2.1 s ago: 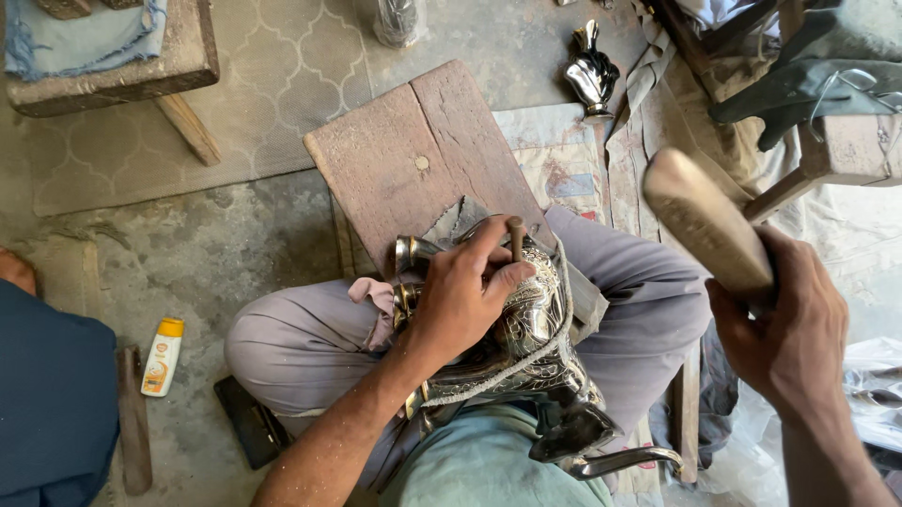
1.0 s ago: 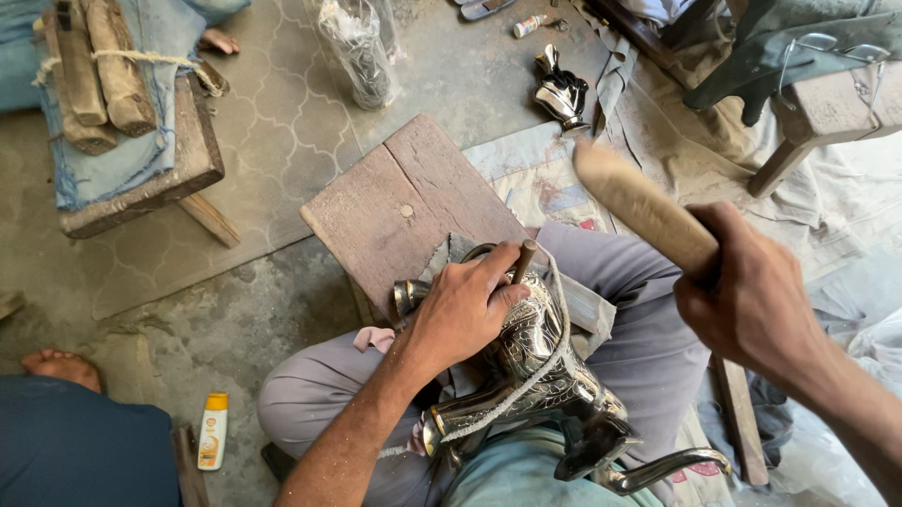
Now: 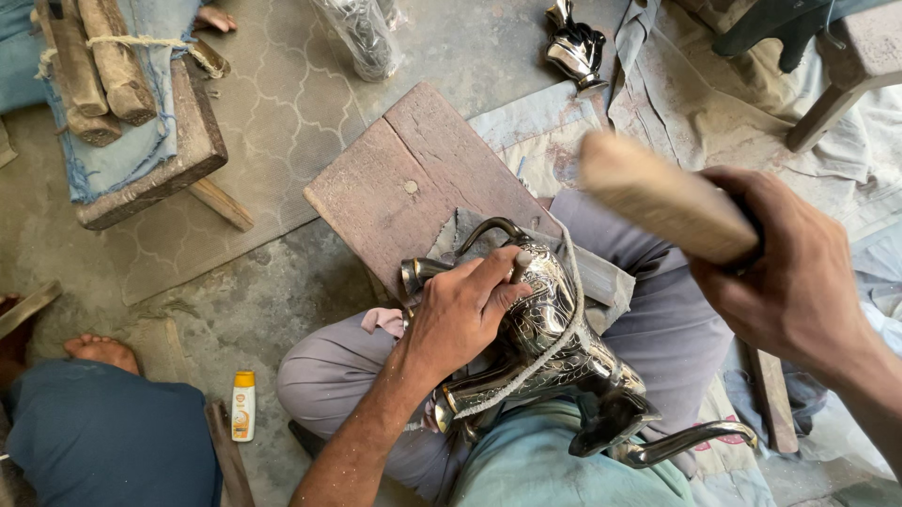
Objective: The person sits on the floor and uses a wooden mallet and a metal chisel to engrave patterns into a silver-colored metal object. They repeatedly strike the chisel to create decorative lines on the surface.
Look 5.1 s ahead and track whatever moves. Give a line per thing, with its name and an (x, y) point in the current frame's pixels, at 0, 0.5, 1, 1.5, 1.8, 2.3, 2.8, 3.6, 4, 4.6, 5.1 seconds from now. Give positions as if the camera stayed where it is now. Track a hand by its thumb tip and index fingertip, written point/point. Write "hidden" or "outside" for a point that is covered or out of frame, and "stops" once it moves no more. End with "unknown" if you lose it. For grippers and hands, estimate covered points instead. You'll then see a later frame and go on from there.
wooden mallet stick: (691, 218) (703, 238) (678, 222) (666, 226) (685, 252) (700, 282) (718, 294) (728, 309) (722, 304) (696, 280) (705, 276)
metal chisel: (517, 268) (506, 266) (492, 291) (497, 292) (503, 293) (513, 296) (543, 285) (551, 283) (550, 274) (540, 290) (542, 295)
left hand: (530, 289)/(520, 251) (523, 282)/(508, 253) (518, 298)/(501, 274) (522, 301)/(507, 277) (524, 300)/(512, 277) (525, 301)/(517, 275) (522, 302)/(548, 263) (534, 302)/(558, 264) (535, 291)/(557, 255) (535, 310)/(545, 271) (538, 312)/(550, 275)
right hand: (699, 262)/(708, 187) (726, 246)/(709, 198) (672, 235)/(661, 189) (679, 230)/(665, 201) (675, 258)/(680, 231) (703, 292)/(701, 250) (715, 322)/(711, 242) (715, 319)/(710, 253) (710, 311)/(698, 249) (687, 323)/(713, 252) (698, 322)/(688, 256)

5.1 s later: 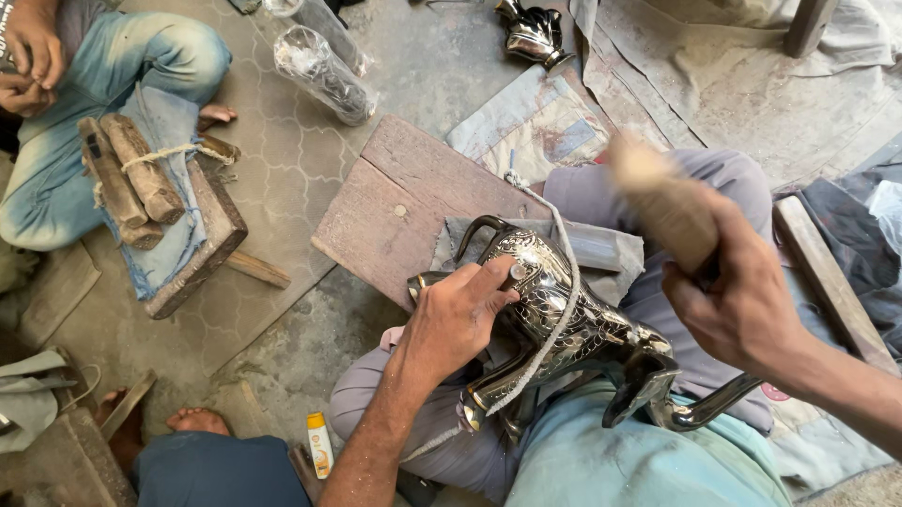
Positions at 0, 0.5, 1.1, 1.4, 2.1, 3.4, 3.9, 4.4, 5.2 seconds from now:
wooden mallet stick: (676, 218) (669, 243) (694, 231) (684, 234) (691, 258) (757, 241) (756, 214) (796, 147) (752, 139)
metal chisel: (513, 277) (516, 276) (496, 280) (494, 288) hidden (395, 258) (393, 280) (408, 274) (392, 269)
left hand: (515, 294)/(513, 257) (507, 297)/(515, 258) (505, 295)/(500, 259) (504, 297)/(505, 258) (501, 300)/(510, 260) (420, 265)/(405, 253) (417, 285)/(404, 278) (428, 283)/(415, 280) (413, 278)/(392, 274)
right hand: (689, 267)/(647, 203) (695, 262)/(648, 207) (707, 246)/(661, 182) (687, 260)/(657, 189) (688, 270)/(668, 210) (767, 295)/(772, 238) (758, 263)/(768, 213) (788, 213)/(817, 181) (740, 204)/(758, 163)

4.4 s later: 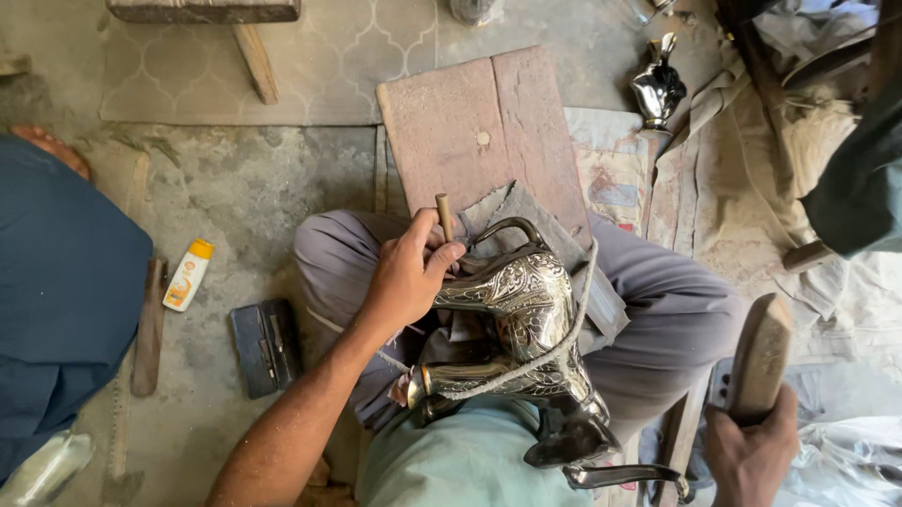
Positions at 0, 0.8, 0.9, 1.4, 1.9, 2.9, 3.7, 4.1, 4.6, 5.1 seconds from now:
wooden mallet stick: (758, 369) (755, 347) (753, 346) (701, 288) (694, 326) (698, 305) (649, 333) (656, 311) (650, 316) (637, 326)
metal chisel: (445, 220) (449, 208) (444, 206) (505, 238) (545, 269) (541, 278) (525, 265) (534, 264) (530, 273) (526, 277)
left hand: (458, 244)/(445, 230) (462, 233)/(443, 212) (457, 230)/(441, 208) (514, 269)/(519, 223) (512, 279)/(553, 255) (511, 287)/(548, 266) (527, 288)/(540, 253) (525, 290)/(538, 251) (525, 293)/(542, 257) (519, 297)/(535, 263)
right hand: (716, 403)/(749, 398) (710, 379)/(740, 363) (707, 380)/(739, 364) (678, 345)/(719, 286) (708, 345)/(707, 288) (689, 334)/(709, 294) (676, 358)/(684, 315) (661, 335)/(670, 294) (676, 342)/(692, 292) (661, 354)/(677, 306)

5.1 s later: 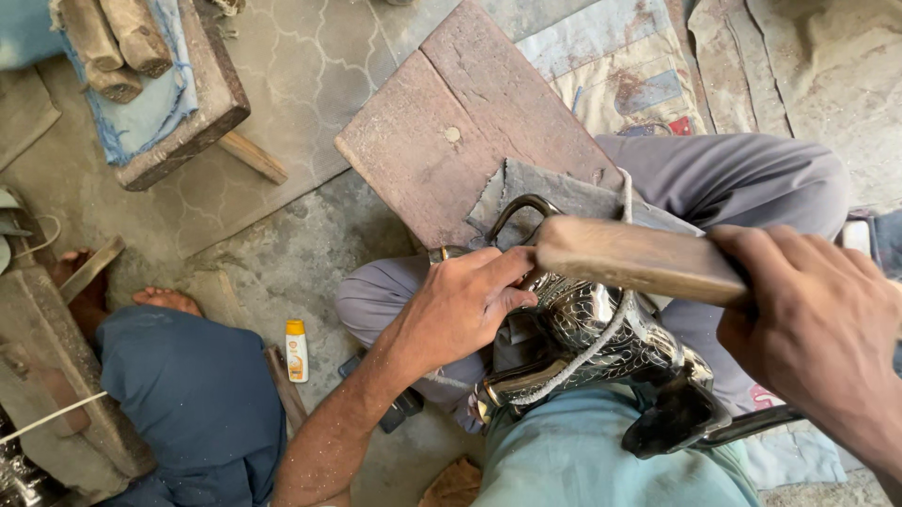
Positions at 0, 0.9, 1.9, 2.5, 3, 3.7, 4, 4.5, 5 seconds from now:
wooden mallet stick: (691, 270) (713, 253) (716, 241) (738, 165) (685, 222) (693, 237) (685, 260) (715, 239) (686, 246)
metal chisel: (527, 277) (525, 278) (490, 245) (513, 255) (516, 257) (522, 261) (522, 265) (526, 269) (494, 263)
left hand: (531, 300)/(530, 260) (526, 302)/(525, 260) (506, 272)/(491, 228) (519, 284)/(513, 236) (516, 286)/(514, 243) (513, 288)/(522, 246) (513, 287)/(523, 250) (512, 288)/(525, 247) (509, 292)/(493, 246)
right hand: (736, 293)/(734, 228) (719, 278)/(724, 210) (754, 285)/(738, 212) (739, 252)/(733, 172) (731, 254)/(724, 183) (730, 285)/(731, 209) (734, 283)/(726, 211) (744, 304)/(726, 237) (747, 282)/(706, 209)

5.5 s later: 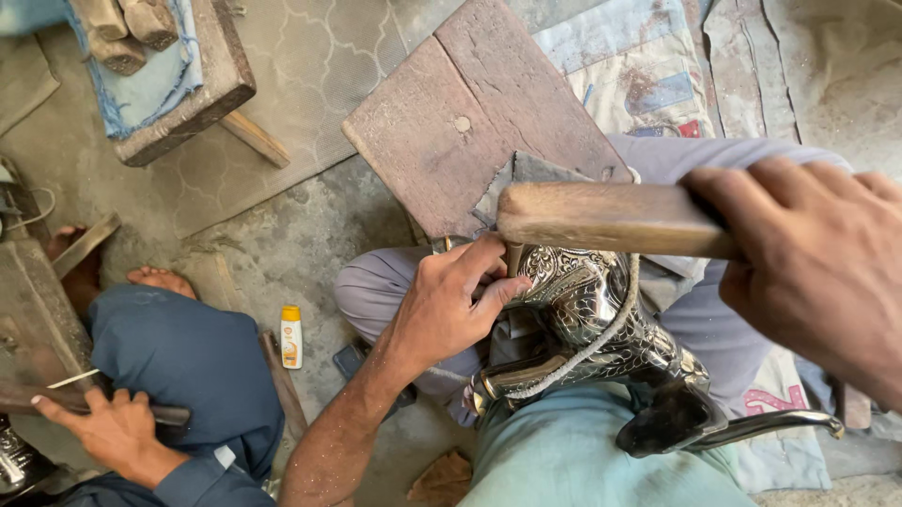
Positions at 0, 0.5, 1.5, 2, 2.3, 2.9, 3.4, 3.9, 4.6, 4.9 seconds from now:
wooden mallet stick: (676, 221) (683, 231) (703, 245) (742, 228) (735, 251) (775, 219) (742, 256) (782, 246) (752, 148) (446, 221)
metal chisel: (513, 259) (517, 256) (523, 258) (522, 279) (529, 279) (539, 280) (552, 287) (405, 296) (376, 287) (396, 299)
left hand: (526, 286)/(514, 232) (528, 287)/(520, 243) (533, 281)/(522, 237) (536, 297)/(525, 264) (537, 295)/(531, 261) (537, 298)/(540, 262) (534, 302)/(552, 267) (440, 302)/(420, 291) (403, 288)/(381, 275) (412, 296)/(394, 287)
right hand: (740, 235)/(714, 169) (751, 267)/(730, 192) (772, 274)/(742, 208) (745, 262)/(758, 186) (755, 265)/(754, 214) (753, 285)/(753, 223) (737, 298)/(749, 239) (803, 299)/(832, 263) (730, 255)/(786, 187) (505, 237)/(426, 178)

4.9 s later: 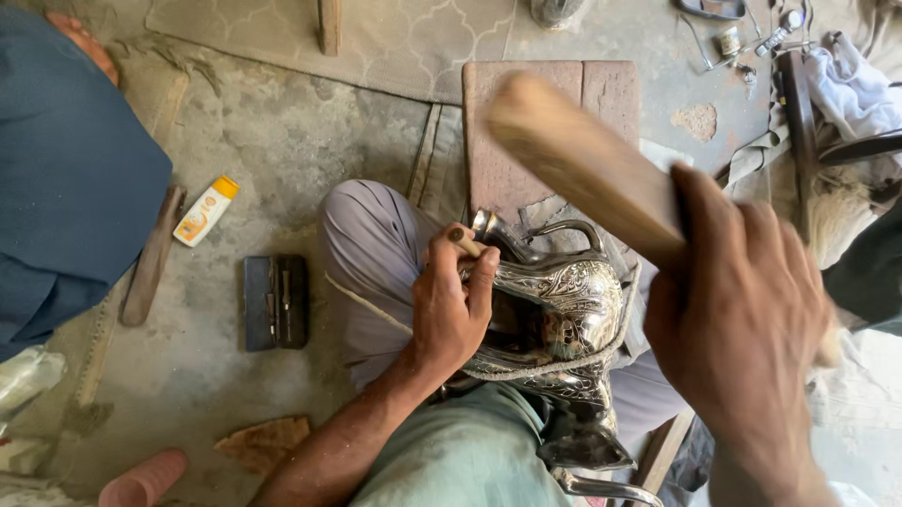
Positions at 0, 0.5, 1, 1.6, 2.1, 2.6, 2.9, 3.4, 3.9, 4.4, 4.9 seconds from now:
wooden mallet stick: (648, 211) (486, 193) (532, 222) (534, 224) (614, 232) (580, 234) (490, 253) (568, 245) (604, 236) (585, 228) (568, 239)
metal chisel: (468, 244) (462, 246) (458, 284) hidden hidden hidden hidden hidden hidden hidden hidden
left hand: (491, 250)/(471, 234) (482, 250)/(469, 244) (481, 261)/(468, 253) (488, 266)/(474, 254) (480, 266)/(470, 249) (485, 270)/(476, 257) (484, 276)/(482, 267) (486, 281)/(486, 271) (485, 279)/(484, 272) (489, 275)/(486, 266) (490, 277)/(484, 265)
right hand: (675, 249)/(698, 176) (568, 197)/(545, 149) (603, 218)/(564, 168) (570, 219)/(558, 176) (578, 225)/(592, 198) (591, 224)/(590, 197) (573, 224)/(556, 187) (597, 247)/(586, 196) (580, 221)/(578, 201) (590, 230)/(566, 189) (581, 226)/(588, 200)

